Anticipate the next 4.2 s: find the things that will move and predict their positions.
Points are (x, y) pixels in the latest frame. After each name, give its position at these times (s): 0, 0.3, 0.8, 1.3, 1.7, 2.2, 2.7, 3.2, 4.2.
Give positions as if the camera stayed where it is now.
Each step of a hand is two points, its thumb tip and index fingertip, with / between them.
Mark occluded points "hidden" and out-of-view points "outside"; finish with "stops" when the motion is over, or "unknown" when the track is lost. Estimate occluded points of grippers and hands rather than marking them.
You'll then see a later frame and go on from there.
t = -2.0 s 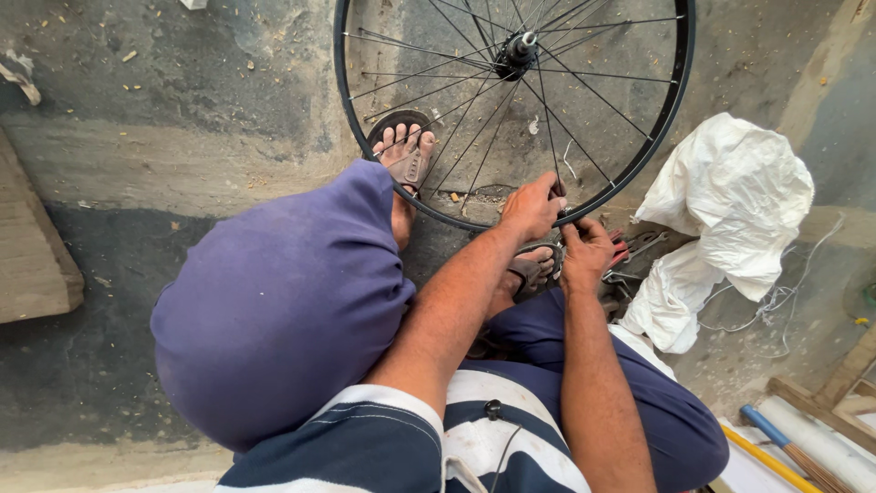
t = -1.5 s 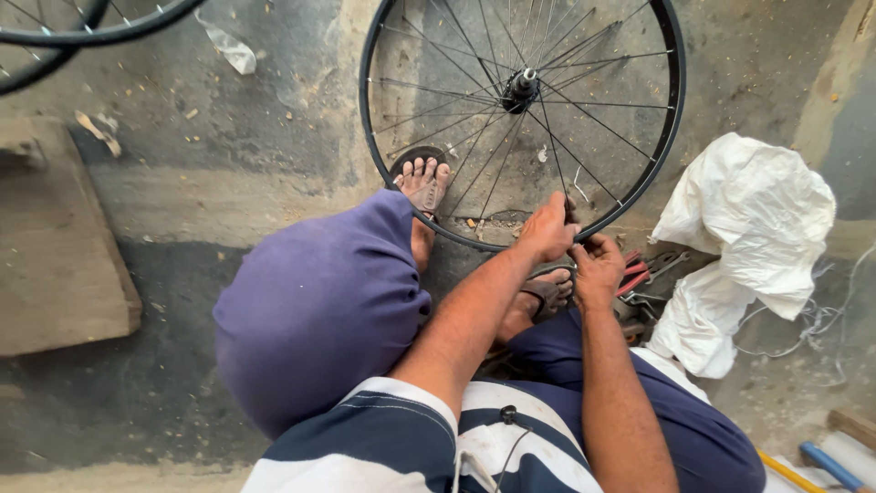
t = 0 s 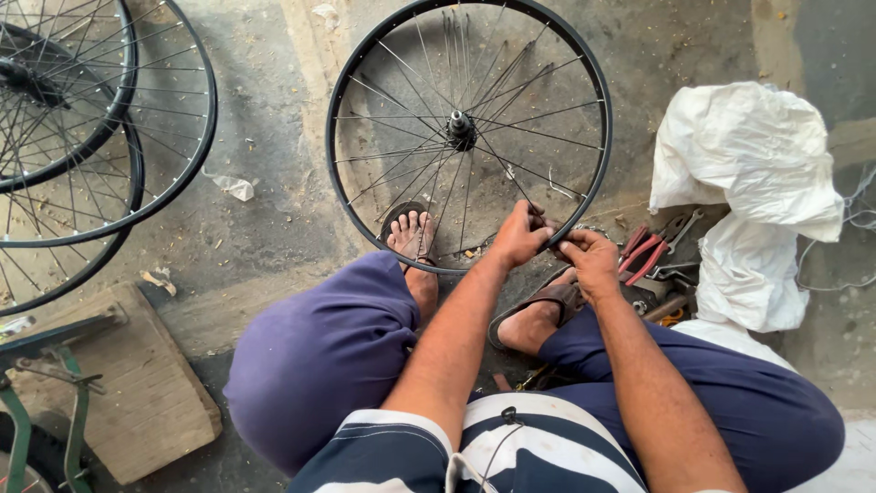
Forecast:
black spoked bicycle wheel: (463, 131) (461, 131) (459, 127) (459, 128) (461, 126) (467, 123) (473, 118) stops
left hand: (559, 225)/(546, 207) (539, 205)/(522, 208) (548, 221)/(544, 219) (546, 220)/(539, 220) (576, 189)/(576, 187) (584, 185)/(577, 187) (468, 164)/(462, 154) (464, 163)/(446, 156) (472, 199)/(470, 194)
right hand: (562, 243)/(561, 236) (562, 241)/(561, 232) (556, 236)/(554, 228) (553, 234)/(552, 226) (557, 237)/(557, 227) (561, 237)/(560, 228) (533, 246)/(532, 239) (525, 250)/(524, 242) (513, 251)/(511, 242)

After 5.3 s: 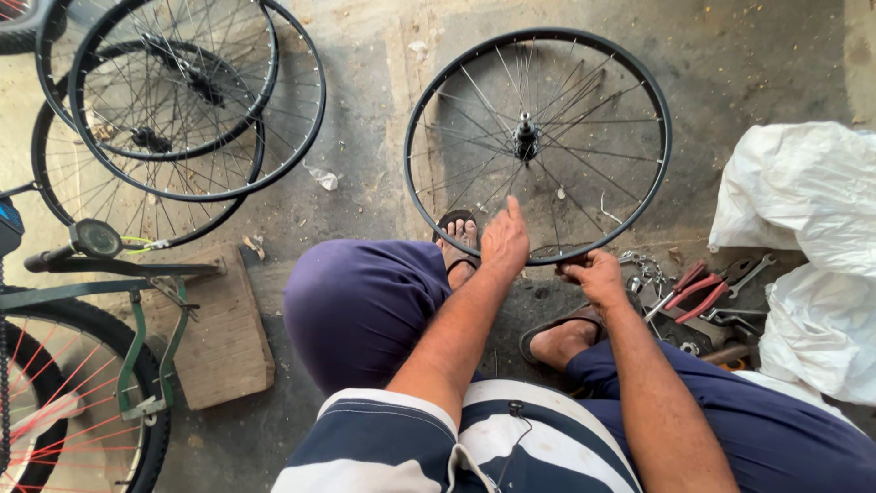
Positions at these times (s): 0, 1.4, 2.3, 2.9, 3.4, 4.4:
black spoked bicycle wheel: (528, 141) (542, 153) (540, 153) (536, 152) (532, 152) (518, 167)
left hand: (516, 219)/(509, 190) (612, 241)/(601, 240) (612, 240)/(603, 238) (609, 241)/(603, 239) (609, 243)/(603, 236) (605, 251)/(608, 252)
right hand: (564, 265)/(564, 258) (638, 268)/(641, 261) (632, 266)/(635, 261) (629, 265)/(634, 260) (623, 261)/(627, 255) (605, 260)/(612, 258)

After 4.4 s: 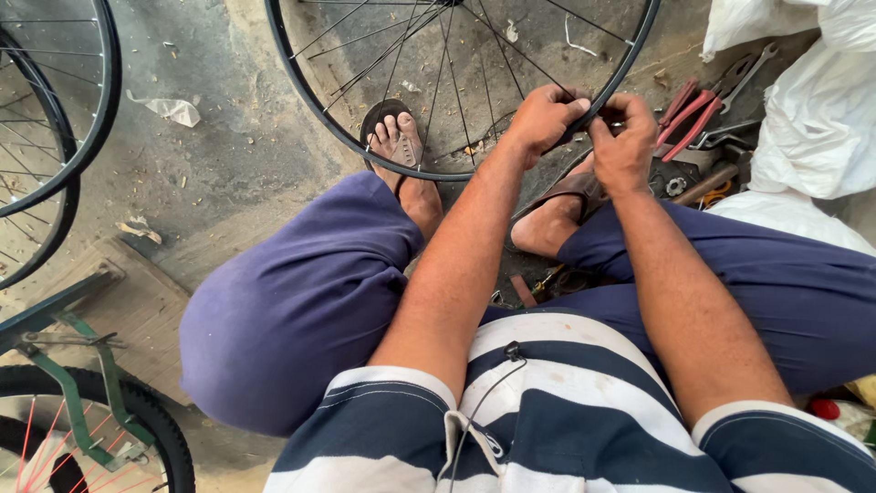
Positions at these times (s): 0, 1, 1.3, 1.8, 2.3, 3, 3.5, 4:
black spoked bicycle wheel: (452, 4) outside outside outside outside outside outside outside
left hand: (589, 101)/(590, 99) (591, 96)/(577, 112) (587, 98)/(571, 109) (585, 100)/(572, 111) (588, 89)/(578, 111) (537, 112)/(526, 103) (589, 90)/(578, 80) (596, 91)/(583, 83)
right hand: (591, 114)/(600, 109) (616, 110)/(626, 91) (606, 126)/(608, 116) (577, 129)/(581, 132) (618, 97)/(624, 92) (613, 87)/(619, 76) (604, 123)/(618, 116) (610, 122)/(628, 114)

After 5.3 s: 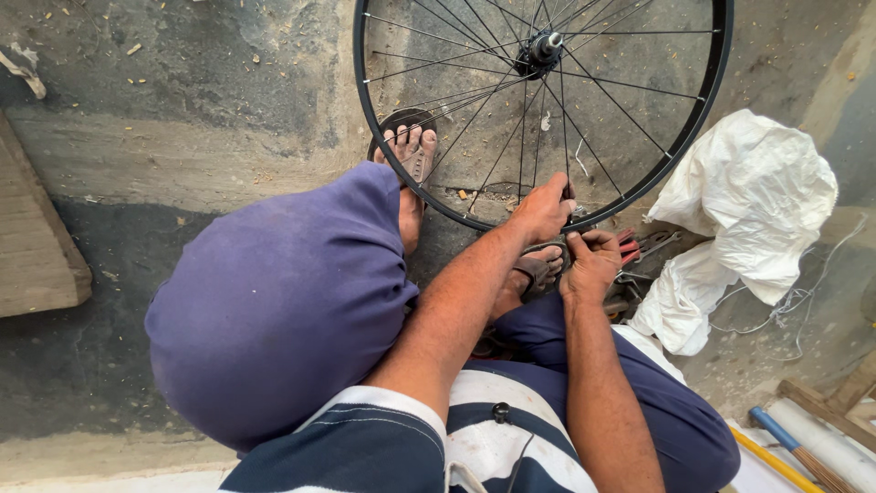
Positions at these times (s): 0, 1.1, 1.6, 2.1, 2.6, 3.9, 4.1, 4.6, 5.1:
black spoked bicycle wheel: (539, 56) (530, 45) (529, 43) (529, 45) (531, 44) (537, 45) (539, 49) (536, 88) (533, 142)
left hand: (573, 205)/(567, 193) (568, 203)/(560, 178) (568, 202)/(558, 174) (564, 204)/(550, 176) (565, 204)/(553, 178) (564, 197)/(544, 175) (567, 180)/(551, 163) (565, 216)/(559, 197) (563, 253)/(557, 230)
right hand: (571, 234)/(588, 237) (560, 218)/(569, 213) (553, 216)/(567, 210) (552, 219)/(567, 213) (551, 219)/(565, 213) (552, 230)/(564, 220) (598, 285)/(617, 265) outside outside

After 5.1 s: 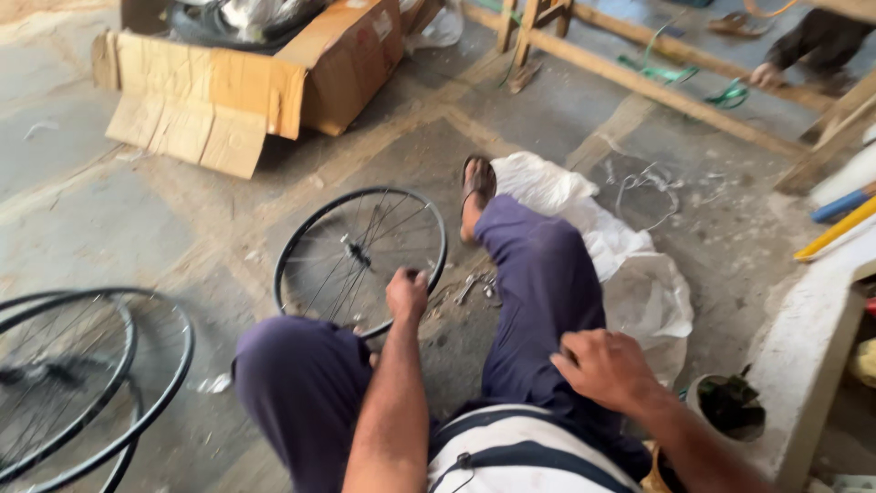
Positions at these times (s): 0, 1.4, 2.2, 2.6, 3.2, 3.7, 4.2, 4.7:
black spoked bicycle wheel: (360, 259) (384, 240) (363, 241) (362, 238) (397, 260) (409, 264) (402, 263) (398, 251)
left hand: (424, 270)/(416, 270) (389, 453)/(370, 471) (416, 299)/(409, 279) (407, 266)/(396, 270) (380, 198)/(356, 203) (414, 199)/(388, 203) (392, 191)/(368, 197) (402, 194)/(378, 195)
right hand: (555, 360)/(574, 361) (453, 218)/(458, 210) (470, 218)/(477, 211) (454, 197)/(460, 189) (479, 231)/(484, 220) (433, 275)/(429, 274) (440, 293)/(434, 287) (395, 272)/(391, 269)

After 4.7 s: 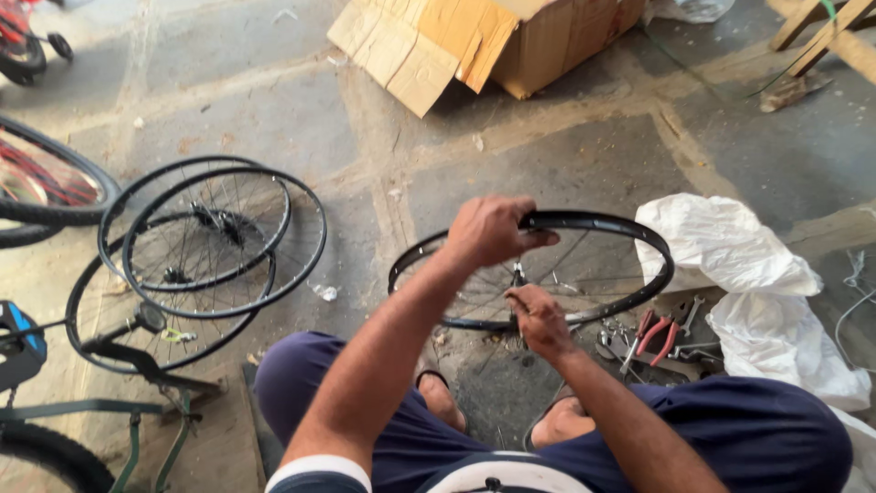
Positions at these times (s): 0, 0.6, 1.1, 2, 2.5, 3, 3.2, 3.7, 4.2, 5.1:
black spoked bicycle wheel: (524, 281) (516, 284) (523, 278) (526, 279) (504, 260) (499, 239) stops
left hand: (557, 239)/(530, 223) (540, 229)/(509, 224) (503, 324)/(510, 288) (514, 279)/(510, 265) (499, 255)/(505, 246) (493, 237)/(503, 229) (494, 230)/(502, 227) (490, 209)/(497, 194) (509, 293)/(493, 292) (501, 279)/(492, 280)
right hand: (510, 300)/(508, 292) (556, 311)/(559, 302) (524, 321)/(521, 311) (527, 288)/(535, 281) (573, 280)/(570, 273) (551, 273)/(551, 268) (548, 285)/(550, 285) (518, 317)/(520, 325) (509, 324)/(512, 329) (498, 250)/(501, 248)

